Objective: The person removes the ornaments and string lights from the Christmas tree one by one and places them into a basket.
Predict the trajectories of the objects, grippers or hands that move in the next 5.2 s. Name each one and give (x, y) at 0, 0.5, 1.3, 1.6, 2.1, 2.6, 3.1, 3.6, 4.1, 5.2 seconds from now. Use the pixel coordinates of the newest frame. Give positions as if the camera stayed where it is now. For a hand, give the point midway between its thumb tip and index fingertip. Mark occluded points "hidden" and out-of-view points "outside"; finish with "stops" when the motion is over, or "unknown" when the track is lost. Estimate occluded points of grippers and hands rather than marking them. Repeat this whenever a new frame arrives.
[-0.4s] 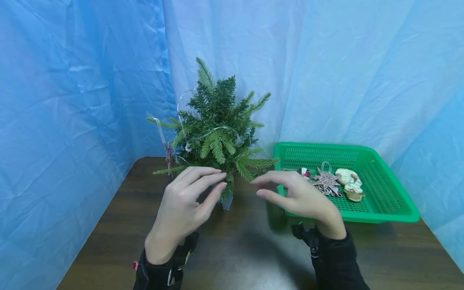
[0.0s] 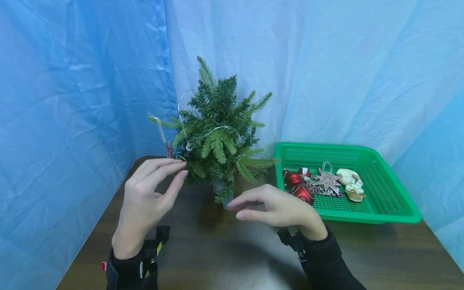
pink glitter star ornament: (170, 151) (170, 151) (170, 151) (170, 157) (172, 159) (168, 159) (168, 159) (168, 160) (166, 160) (161, 164)
left hand: (186, 168) (165, 153) (161, 118) (162, 126) (162, 129) (159, 129) (156, 124) (153, 121) (150, 121) (136, 129)
right hand: (232, 210) (186, 213) (171, 179) (173, 179) (177, 179) (173, 181) (171, 181) (170, 182) stops

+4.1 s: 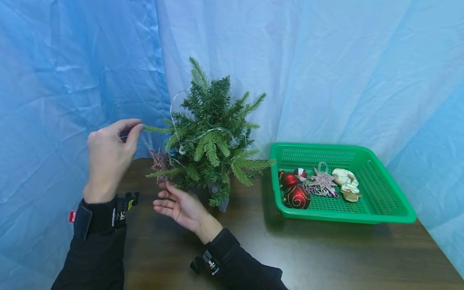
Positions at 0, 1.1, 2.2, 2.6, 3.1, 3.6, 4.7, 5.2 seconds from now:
pink glitter star ornament: (159, 164) (153, 168) (137, 188) (154, 181) (185, 179) (244, 167) (320, 142) (322, 156)
left hand: (141, 124) (126, 132) (108, 167) (126, 168) (160, 178) (223, 176) (290, 201) (293, 209)
right hand: (163, 185) (160, 186) (147, 205) (166, 200) (203, 197) (261, 175) (332, 146) (331, 156)

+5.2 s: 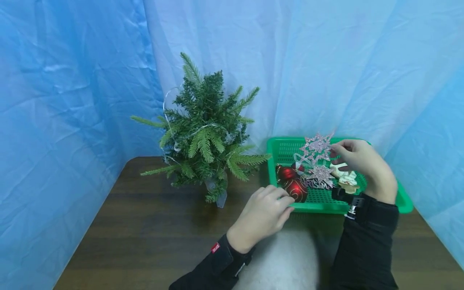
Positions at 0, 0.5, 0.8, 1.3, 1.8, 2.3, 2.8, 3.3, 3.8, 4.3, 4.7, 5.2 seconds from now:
pink glitter star ornament: (318, 150) (318, 160) (313, 162) (310, 164) (314, 176) (315, 183) (313, 189) stops
right hand: (327, 149) (329, 162) (328, 165) (328, 168) (331, 182) (333, 173) (329, 165) (321, 153) (304, 143) (282, 146) (271, 150) (254, 150)

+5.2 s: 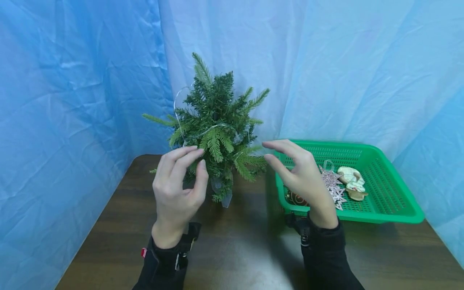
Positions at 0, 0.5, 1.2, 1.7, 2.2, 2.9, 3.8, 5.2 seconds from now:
string lights with white bulbs: (214, 126) (214, 126) (214, 126) (214, 126) (214, 126) (214, 124) (213, 125) (220, 94)
left hand: (200, 155) (194, 148) (192, 146) (192, 146) (190, 146) (190, 146) (178, 143) (175, 100)
right hand: (262, 151) (244, 145) (236, 144) (232, 149) (231, 149) (232, 147) (235, 146) (267, 101)

